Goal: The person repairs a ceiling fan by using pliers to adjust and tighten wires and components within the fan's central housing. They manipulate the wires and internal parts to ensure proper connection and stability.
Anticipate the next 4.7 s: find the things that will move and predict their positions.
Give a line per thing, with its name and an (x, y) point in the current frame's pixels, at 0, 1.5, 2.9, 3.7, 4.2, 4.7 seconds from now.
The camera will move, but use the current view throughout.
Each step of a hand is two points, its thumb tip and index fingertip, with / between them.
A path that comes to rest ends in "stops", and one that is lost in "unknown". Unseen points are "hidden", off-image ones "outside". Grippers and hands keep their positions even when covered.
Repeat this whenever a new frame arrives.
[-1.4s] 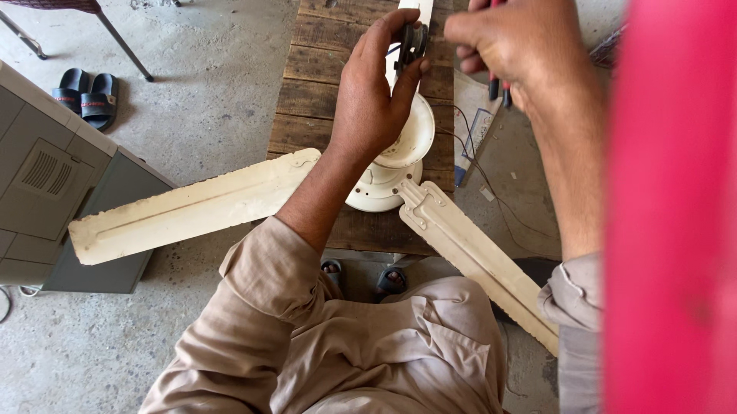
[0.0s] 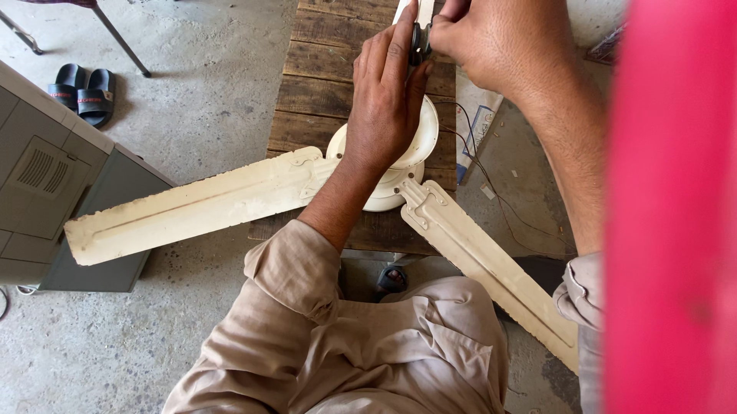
red-handled pliers: hidden (485, 14) (489, 15) (473, 12) (460, 26) (455, 20)
right hand: (442, 22)/(452, 27) (460, 26)/(458, 23) (454, 28)/(463, 38) (450, 29)/(451, 28) (472, 30)/(460, 34) (452, 35)/(455, 33)

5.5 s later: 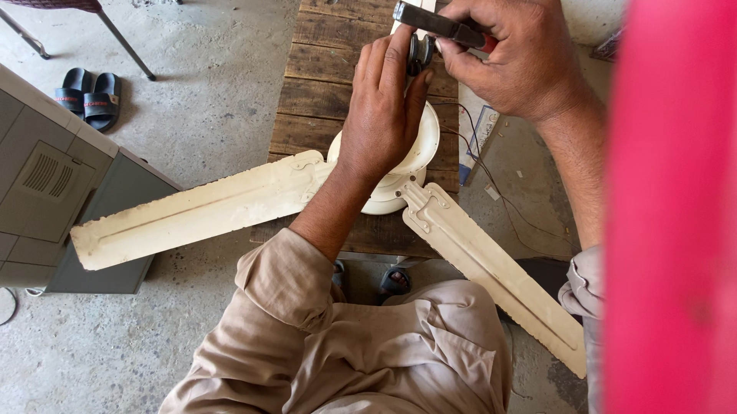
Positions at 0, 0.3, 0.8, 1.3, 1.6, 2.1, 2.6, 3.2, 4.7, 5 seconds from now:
red-handled pliers: (449, 28) (452, 35) (443, 33) (451, 22) (460, 21) (474, 23) (483, 23) (483, 43) (477, 53) (481, 58)
left hand: (424, 76)/(405, 21) (424, 75)/(405, 24) (422, 73)/(402, 24) (423, 75)/(407, 18) (428, 65)/(423, 21) (437, 53)/(427, 30) (436, 49)/(437, 35) (436, 55)/(436, 38) (443, 70)/(435, 32) (436, 72)/(421, 33)
right hand: (446, 40)/(451, 36) (448, 42)/(454, 42) (442, 43)/(455, 52) (446, 46)/(450, 51) (439, 49)/(444, 39) (443, 39)/(446, 31) (479, 41)/(493, 37) (505, 46)/(519, 45) (508, 61)/(519, 64) (505, 72)/(509, 70)

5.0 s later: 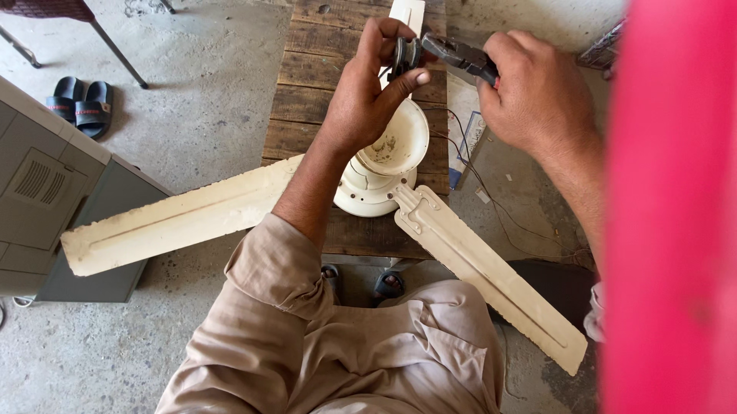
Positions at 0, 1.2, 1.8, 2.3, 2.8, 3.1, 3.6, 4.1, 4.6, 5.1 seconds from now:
red-handled pliers: (468, 60) (454, 60) (448, 52) (445, 39) (449, 46) (450, 52) (448, 57) (451, 57) (458, 54) (458, 36)
left hand: (425, 73)/(409, 37) (396, 57)/(408, 17) (394, 56)/(414, 33) (395, 58)/(427, 25) (418, 56)/(414, 34) (415, 64)/(394, 42) (417, 60)/(400, 47) (415, 62)/(397, 43) (420, 59)/(398, 40) (423, 57)/(400, 36)
right hand: (491, 73)/(495, 71) (428, 42)/(416, 51) (412, 54)/(416, 45) (409, 51)/(414, 47) (415, 52)/(415, 46) (417, 51)/(416, 47) (424, 42)/(414, 43) (421, 37)/(417, 43) (420, 35)/(422, 42) (428, 42)/(428, 41)

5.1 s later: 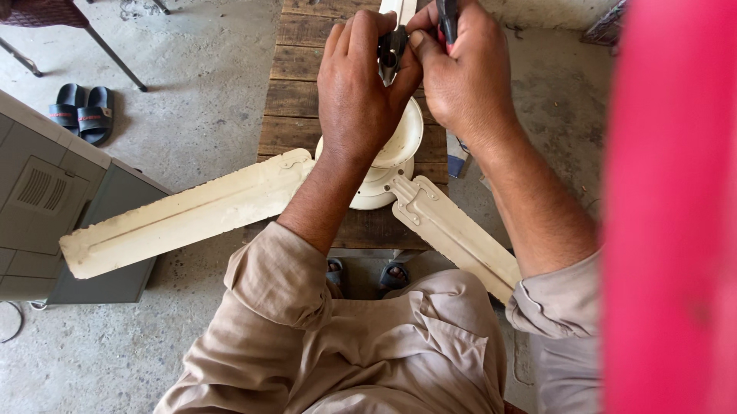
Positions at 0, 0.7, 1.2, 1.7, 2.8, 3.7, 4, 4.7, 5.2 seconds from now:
red-handled pliers: (447, 23) (440, 150) (444, 91) (428, 73) (426, 132) (434, 140) (430, 152) (433, 132) (427, 132)
left hand: (410, 47)/(385, 26) (398, 68)/(378, 14) (384, 82)/(361, 21) (370, 81)/(355, 23) (382, 74)/(355, 28) (397, 71)/(357, 46) (402, 73)/(361, 48) (384, 94)/(360, 62) (383, 93)/(360, 62)
right hand: (415, 31)/(416, 30) (428, 142)/(410, 139) (411, 93)/(405, 79) (392, 77)/(393, 70) (411, 127)/(393, 122) (427, 135)/(413, 149) (421, 147)/(404, 155) (421, 139)/(415, 152) (417, 129)/(409, 155)

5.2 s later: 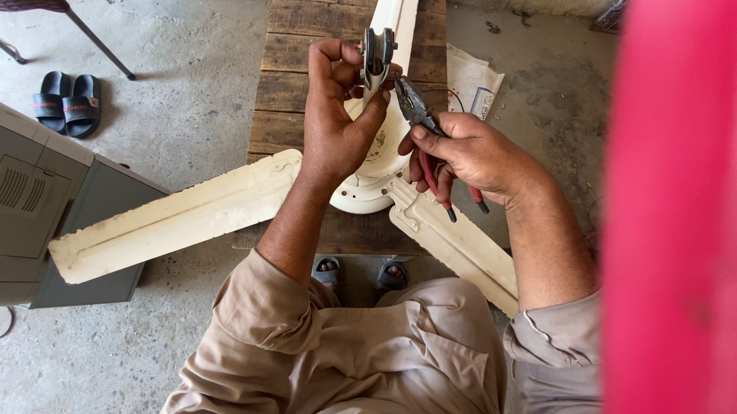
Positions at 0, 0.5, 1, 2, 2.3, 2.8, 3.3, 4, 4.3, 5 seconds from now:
red-handled pliers: (427, 131) (425, 141) (424, 163) (436, 163) (438, 124) (435, 125) (432, 123) (434, 126) (433, 127) (439, 125)
left hand: (381, 90)/(356, 58) (387, 90)/(360, 58) (394, 96)/(379, 64) (393, 103)/(371, 75) (389, 102)/(370, 81) (390, 104)/(376, 81) (392, 104)/(378, 81) (408, 131)/(380, 80) (406, 127)/(376, 80) (402, 125)/(381, 81)
right hand: (416, 128)/(408, 154) (414, 136)/(414, 166) (415, 160)/(413, 188) (426, 168)/(421, 180) (453, 151)/(451, 114) (459, 149)/(452, 120) (456, 151)/(451, 122) (460, 142)/(458, 133) (461, 145)/(458, 134) (470, 141)/(469, 135)

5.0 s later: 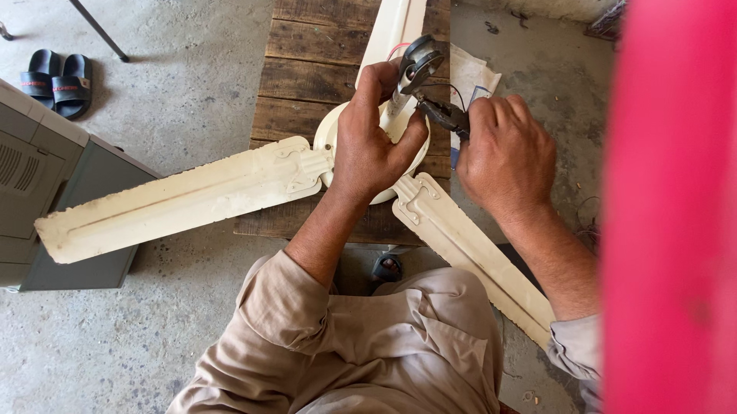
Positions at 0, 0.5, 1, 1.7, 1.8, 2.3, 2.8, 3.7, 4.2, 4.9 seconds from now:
red-handled pliers: (450, 117) (515, 115) (440, 217) (442, 141) (441, 137) (437, 133) (434, 131) (436, 131) (434, 132) (451, 136)
cream three-blade ceiling fan: (372, 152) (373, 150) (371, 151) (366, 150) (365, 148) (366, 146) (367, 145) (367, 143) (365, 144) (356, 143)
left hand: (416, 114)/(399, 69) (402, 106)/(381, 70) (409, 102)/(384, 67) (412, 106)/(387, 65) (411, 106)/(388, 65) (412, 109)/(392, 69) (413, 109)/(393, 73) (412, 107)/(392, 72) (411, 110)/(392, 74) (405, 113)/(387, 75)
right hand: (481, 135)/(481, 129) (515, 134)/(525, 130) (426, 228)/(415, 210) (450, 188)/(460, 136) (450, 180)/(462, 129) (445, 170)/(455, 131) (439, 168)/(453, 135) (439, 163)/(453, 136) (431, 160)/(448, 141) (478, 170)/(481, 157)

